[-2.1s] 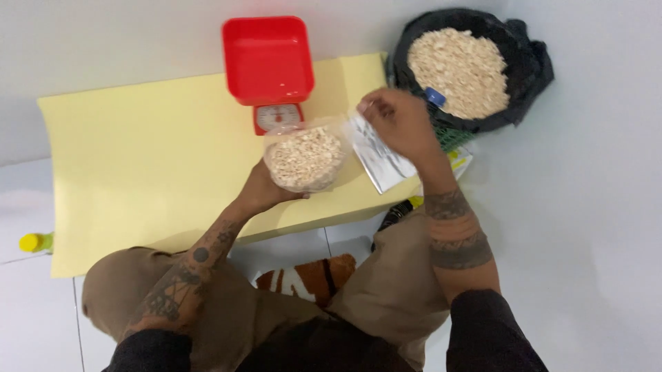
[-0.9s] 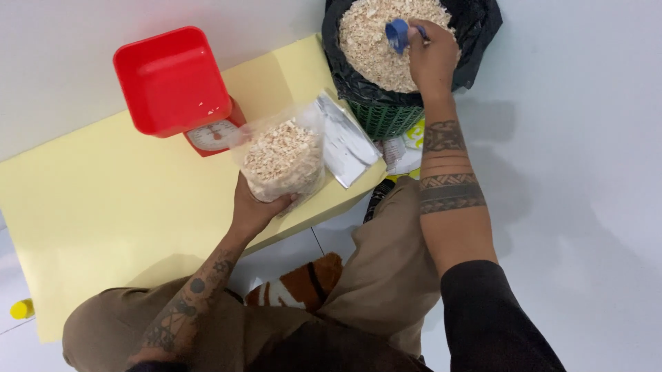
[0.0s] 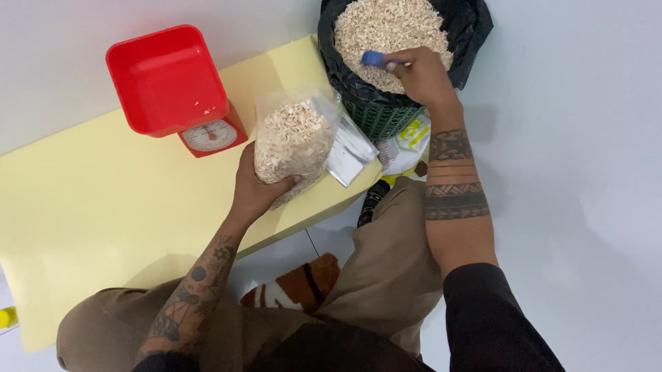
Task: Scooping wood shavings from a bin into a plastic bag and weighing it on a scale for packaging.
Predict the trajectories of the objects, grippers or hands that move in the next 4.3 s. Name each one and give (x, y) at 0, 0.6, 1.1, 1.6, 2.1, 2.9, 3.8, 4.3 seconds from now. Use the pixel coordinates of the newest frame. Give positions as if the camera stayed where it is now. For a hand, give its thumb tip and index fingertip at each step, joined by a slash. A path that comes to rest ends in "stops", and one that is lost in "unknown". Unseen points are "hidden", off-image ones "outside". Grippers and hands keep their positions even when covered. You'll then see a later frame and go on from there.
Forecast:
blue plastic measuring scoop: (376, 60) (353, 24) (368, 69) (369, 65) (387, 39) (396, 25) (393, 31) (393, 30)
right hand: (388, 65)/(381, 60) (367, 45)/(357, 33) (382, 71)/(377, 69) (378, 55)/(372, 55) (424, 35)/(419, 34) (436, 34)/(429, 28) stops

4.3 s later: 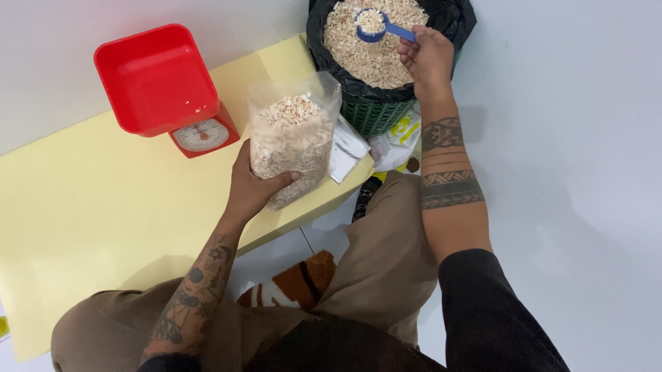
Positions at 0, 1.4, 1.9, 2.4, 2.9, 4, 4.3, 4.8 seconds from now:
clear plastic bag of wood shavings: (293, 138) (263, 154) (245, 164) (245, 171) (247, 171) (242, 173) stops
blue plastic measuring scoop: (380, 27) (254, 129) (233, 137) (233, 170) (235, 159) (225, 163) (228, 158) (223, 172)
left hand: (297, 175)/(269, 137) (272, 190)/(241, 145) (260, 200)/(229, 148) (260, 203)/(226, 143) (262, 203)/(229, 143) (259, 197)/(230, 149) stops
right hand: (420, 32)/(412, 28) (293, 118)/(281, 117) (283, 127)/(266, 126) (262, 145)/(253, 153) (257, 141)/(254, 126) (231, 155)/(227, 153) (238, 144)/(236, 140) (228, 166)/(225, 161)

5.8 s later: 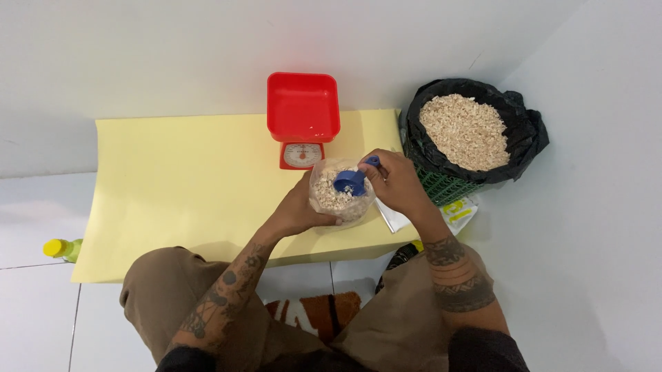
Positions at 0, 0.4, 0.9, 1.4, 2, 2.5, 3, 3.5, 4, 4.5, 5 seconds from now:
blue plastic measuring scoop: (353, 180) (354, 177) (353, 180) (356, 176) (351, 181) (350, 177) (347, 182) (358, 176) (343, 184) (365, 174) (360, 169)
left hand: (350, 224)/(330, 171) (339, 206)/(333, 201) (341, 212)/(333, 209) (343, 220)/(312, 157) (347, 226)/(324, 172) (352, 226)/(324, 169) (350, 226)/(324, 172) (351, 224)/(325, 170) (347, 219)/(325, 172) (347, 223)/(325, 180) (347, 222)/(326, 182)
right hand: (361, 162)/(359, 165) (365, 167)/(366, 166) (357, 166)/(353, 170) (366, 166)/(363, 167) (362, 171)/(358, 172) (362, 169)/(361, 168) (354, 168)/(351, 171) (362, 166)/(358, 168) (351, 176)/(351, 177) (374, 160)/(371, 163) (372, 162)/(371, 164)

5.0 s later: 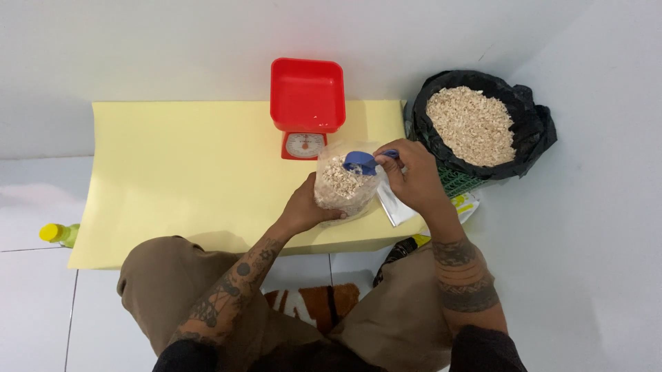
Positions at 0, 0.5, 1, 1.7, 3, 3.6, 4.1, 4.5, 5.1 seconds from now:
blue plastic measuring scoop: (364, 161) (346, 174) (347, 176) (355, 171) (348, 159) (358, 155) (347, 172) (342, 177) (359, 163)
right hand: (376, 155)/(375, 157) (354, 160)/(352, 163) (354, 162)/(354, 167) (365, 154)/(363, 158) (364, 168)/(360, 163) (368, 155)/(366, 153) (357, 166)/(355, 164) (354, 167)/(351, 165) (370, 158)/(370, 155)

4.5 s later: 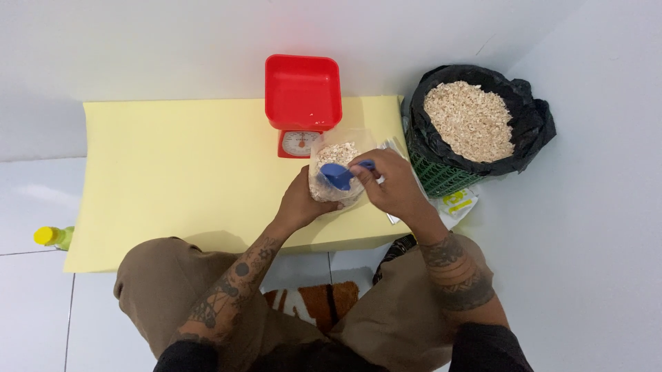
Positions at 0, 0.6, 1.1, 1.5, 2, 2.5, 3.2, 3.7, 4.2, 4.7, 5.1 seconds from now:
clear plastic bag of wood shavings: (337, 172) (338, 172) (338, 174) (338, 174) (337, 171) (338, 172) (337, 174) (338, 171) (353, 168) (406, 144) (402, 159)
blue plastic measuring scoop: (340, 175) (357, 161) (357, 162) (343, 172) (347, 157) (350, 154) (350, 158) (362, 150) (403, 122) (483, 122) (444, 135)
left hand: (348, 207)/(322, 167) (347, 207)/(322, 166) (346, 208)/(322, 168) (347, 209)/(325, 169) (342, 207)/(318, 168) (346, 210)/(320, 164) (346, 206)/(320, 167) (347, 201)/(322, 164) (357, 202)/(336, 158) (408, 183)/(390, 137) (395, 194)/(379, 149)
right hand: (352, 165)/(349, 163) (369, 155)/(368, 153) (365, 155)/(367, 154) (350, 166)/(350, 167) (363, 161)/(357, 160) (368, 157)/(364, 154) (369, 156)/(364, 153) (402, 145)/(390, 142) (452, 115)/(439, 115) (522, 123)/(504, 119) (438, 138)/(435, 131)

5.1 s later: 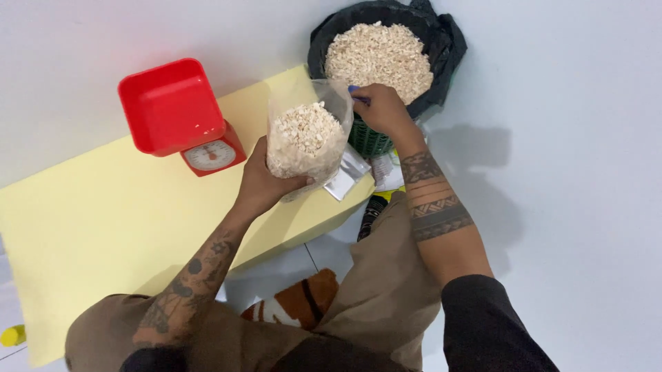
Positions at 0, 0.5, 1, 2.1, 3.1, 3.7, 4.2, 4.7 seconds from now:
clear plastic bag of wood shavings: (307, 139) (262, 152) (191, 128) (150, 75) (156, 74) (149, 63) stops
left hand: (310, 181)/(281, 137) (279, 201)/(245, 148) (199, 184)/(117, 132) (166, 128)/(129, 102) (166, 140)/(122, 121) (148, 189)/(123, 181) (143, 218)/(132, 208) (156, 196)/(153, 183)
right hand: (351, 98)/(347, 91) (333, 81)/(345, 62) (239, 204)/(235, 135) (160, 111)/(186, 65) (174, 117)/(202, 54) (219, 122)/(260, 66) (254, 118)/(283, 86) (272, 113)/(267, 127)

